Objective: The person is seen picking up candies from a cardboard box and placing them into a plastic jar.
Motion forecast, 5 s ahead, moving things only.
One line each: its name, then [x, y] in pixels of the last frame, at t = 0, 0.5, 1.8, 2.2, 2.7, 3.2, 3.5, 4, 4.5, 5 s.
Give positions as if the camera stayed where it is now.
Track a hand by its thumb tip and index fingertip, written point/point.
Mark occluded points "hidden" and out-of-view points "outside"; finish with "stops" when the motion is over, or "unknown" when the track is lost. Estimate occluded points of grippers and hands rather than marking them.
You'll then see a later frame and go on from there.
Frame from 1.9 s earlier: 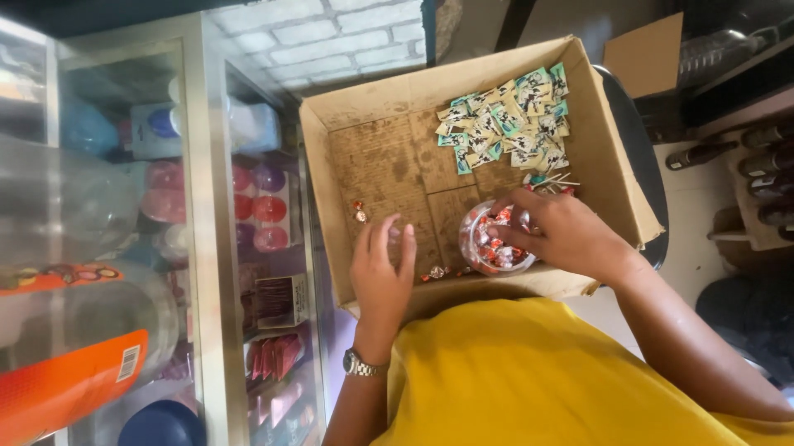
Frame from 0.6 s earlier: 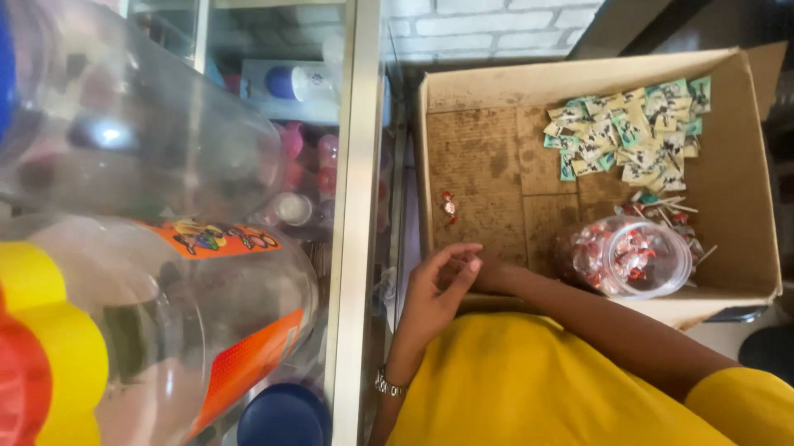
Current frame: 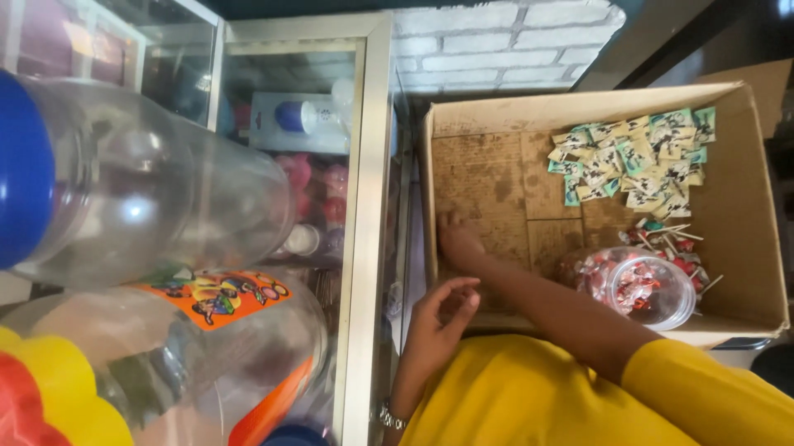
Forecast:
clear plastic jar of red and silver candies: [630, 286] [630, 286] [691, 293] [690, 287] [615, 273] [561, 262] [519, 281] outside outside [540, 321]
wide dark blue lid: [295, 437] [295, 437] [295, 437] [295, 437] [295, 437] [295, 437] [295, 437] [297, 426] [373, 392] [528, 283]
left hand: [477, 299]/[477, 284] [492, 299]/[492, 290] [618, 276]/[615, 271] [619, 273]/[615, 268] [563, 234]/[581, 243] [508, 220]/[523, 214] [470, 249]/[487, 257] outside outside [524, 337]/[498, 256]
right hand: [446, 241]/[445, 218] [456, 308]/[447, 301] [689, 287]/[674, 252] [694, 303]/[673, 250] [649, 232]/[615, 235] [585, 217]/[553, 220] [543, 238]/[524, 243] outside outside/[342, 437] [528, 282]/[521, 257]

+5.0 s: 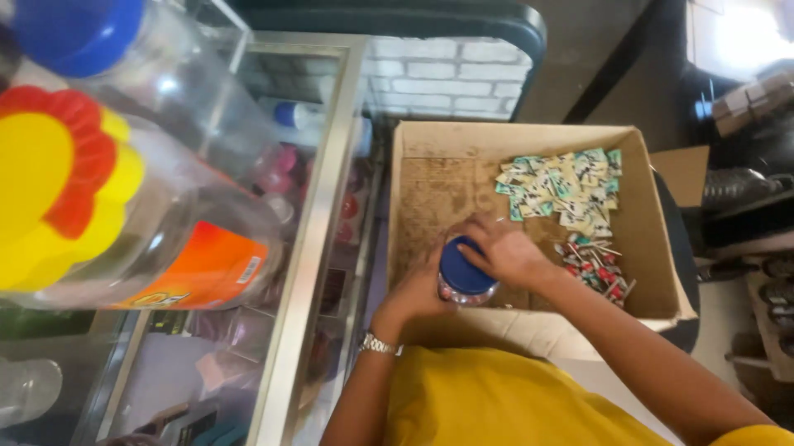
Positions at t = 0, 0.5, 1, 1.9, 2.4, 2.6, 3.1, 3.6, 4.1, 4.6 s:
clear plastic jar of red and silver candies: [468, 278] [457, 271] [464, 263] [469, 252] [459, 269] [453, 265] [475, 264] [491, 263] [397, 303] [180, 304]
wide dark blue lid: [469, 264] [460, 261] [468, 268] [475, 250] [463, 256] [456, 249] [482, 250] [511, 253] [361, 294] outside
left hand: [459, 304]/[439, 225] [469, 294]/[441, 231] [475, 295]/[449, 230] [475, 273]/[451, 224] [471, 285]/[461, 238] [475, 284]/[454, 231] [481, 299]/[452, 224] [506, 326]/[441, 207] outside/[248, 359] [214, 412]/outside
right hand: [463, 251]/[459, 229] [465, 294]/[437, 266] [485, 293]/[445, 284] [504, 315]/[452, 302] [448, 300]/[411, 258] [431, 271]/[426, 220] [535, 231]/[511, 236] [564, 271]/[538, 208] [441, 361]/[409, 319] [224, 373]/[206, 273]

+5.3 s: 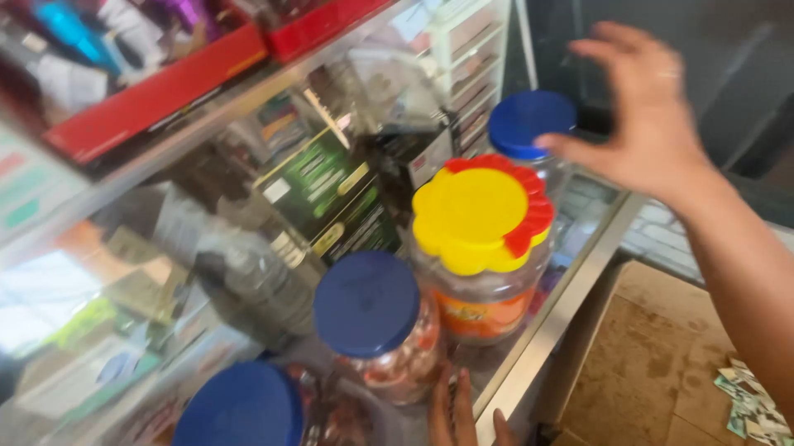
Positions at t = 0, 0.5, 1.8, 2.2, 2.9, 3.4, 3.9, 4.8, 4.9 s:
tall clear narrow-neck plastic jar: [548, 180] [607, 179] outside outside outside outside outside outside outside
small bright blue lid: [532, 124] [653, 132] [618, 264] [624, 266] [634, 275] stops
left hand: [492, 405]/[460, 375] [571, 421]/[572, 410] outside/[689, 425] outside/[699, 426] outside outside outside outside outside
right hand: [549, 147]/[580, 53] [603, 180]/[629, 100] [559, 293]/[596, 234] [588, 303]/[627, 242] outside outside outside outside outside

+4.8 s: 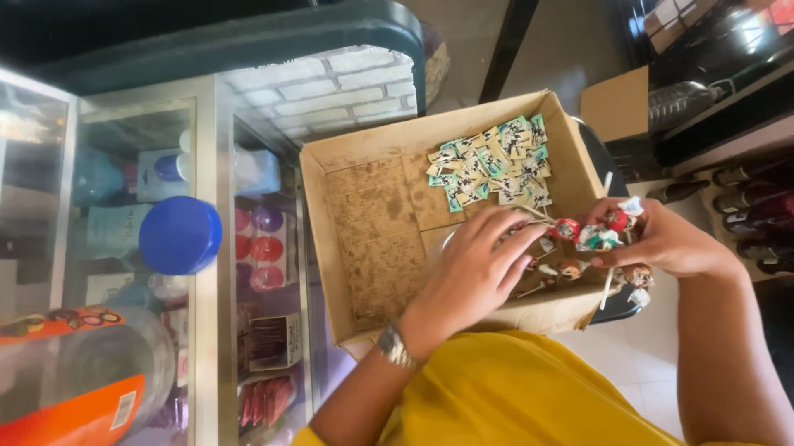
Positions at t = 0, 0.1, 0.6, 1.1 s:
bunch of wrapped lollipops: [610, 244] [603, 242] [567, 238] [565, 236]
red wrapped lollipop: [564, 229] [561, 229] [479, 224] [476, 256]
left hand: [529, 260]/[538, 230] [542, 259]/[554, 220] [491, 236]/[476, 218] [480, 277]/[471, 255]
right hand: [595, 262]/[586, 234] [590, 261]/[581, 234] [566, 221]/[548, 211] [565, 218]/[551, 207]

